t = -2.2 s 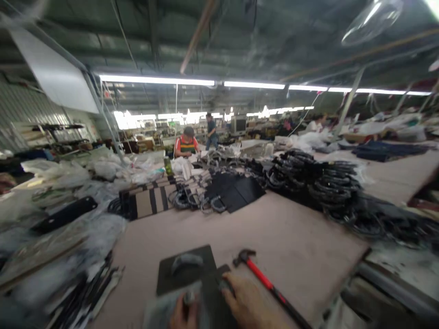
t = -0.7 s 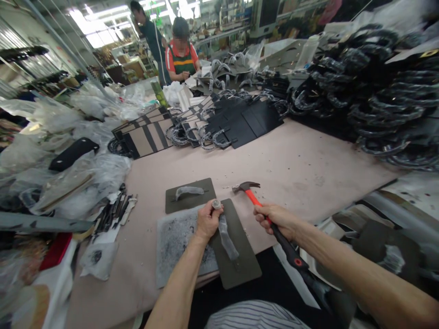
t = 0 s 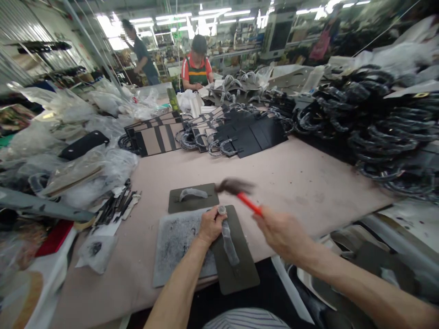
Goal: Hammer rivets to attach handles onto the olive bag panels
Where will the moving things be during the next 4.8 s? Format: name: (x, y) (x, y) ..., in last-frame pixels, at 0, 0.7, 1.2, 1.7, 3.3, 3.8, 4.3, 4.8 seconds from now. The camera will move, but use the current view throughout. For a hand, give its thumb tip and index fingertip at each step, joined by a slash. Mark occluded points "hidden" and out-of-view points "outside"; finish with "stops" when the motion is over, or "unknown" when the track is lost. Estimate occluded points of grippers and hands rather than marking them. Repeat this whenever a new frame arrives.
red and black claw hammer: (261, 213) (266, 223) (266, 223) (266, 223) (281, 197) (262, 219) (264, 229) (264, 229)
metal rivet punch: (222, 211) (221, 212) (187, 193) (212, 205) (220, 208) (220, 209) (195, 202) (190, 208)
olive panel with wrapped handle: (234, 249) (235, 253) (232, 235) (232, 245) (232, 246) (232, 246) (215, 161) (193, 51)
left hand: (225, 215)/(228, 212) (225, 215)/(226, 212) (201, 194)/(198, 191) (220, 206)/(217, 202) (223, 211)/(225, 207) (223, 212)/(225, 208) (200, 201)/(202, 203) unknown
right hand: (263, 213)/(266, 218) (237, 239)/(223, 232) (228, 222)/(230, 215) (224, 229)/(225, 225) (269, 197)/(266, 200) (256, 219)/(255, 213) unknown

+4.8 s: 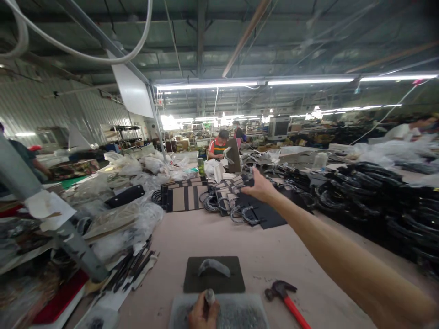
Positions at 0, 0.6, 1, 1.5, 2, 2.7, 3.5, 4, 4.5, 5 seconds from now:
red and black claw hammer: (298, 317) (298, 317) (298, 317) (298, 317) outside (308, 309) outside outside stops
metal rivet punch: (215, 289) (207, 300) (207, 299) (238, 288) (244, 292) (252, 298) (253, 303) (231, 280) (230, 282) (241, 290)
olive panel with wrapped handle: (214, 273) (211, 272) outside outside outside outside outside outside outside outside
right hand: (242, 192)/(249, 176) (211, 260)/(212, 258) (247, 301)/(246, 282) outside outside (297, 308)/(305, 322) (300, 321)/outside outside outside/(259, 324) (287, 328)/(285, 312)

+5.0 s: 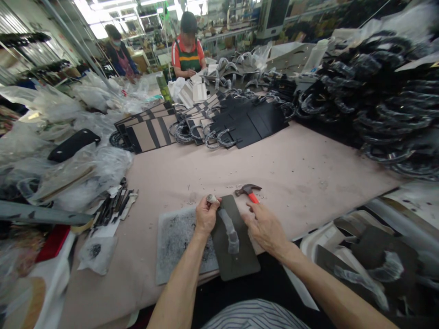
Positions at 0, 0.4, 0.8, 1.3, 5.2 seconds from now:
red and black claw hammer: (263, 212) (265, 217) (265, 197) (275, 198) (256, 202)
left hand: (219, 201)/(217, 198) (221, 203)/(221, 201) (222, 206)/(225, 204) (221, 207)/(224, 205) unknown
right hand: (245, 214)/(246, 204) (261, 216)/(264, 216) (256, 202)/(259, 210) (265, 197)/(263, 204) unknown

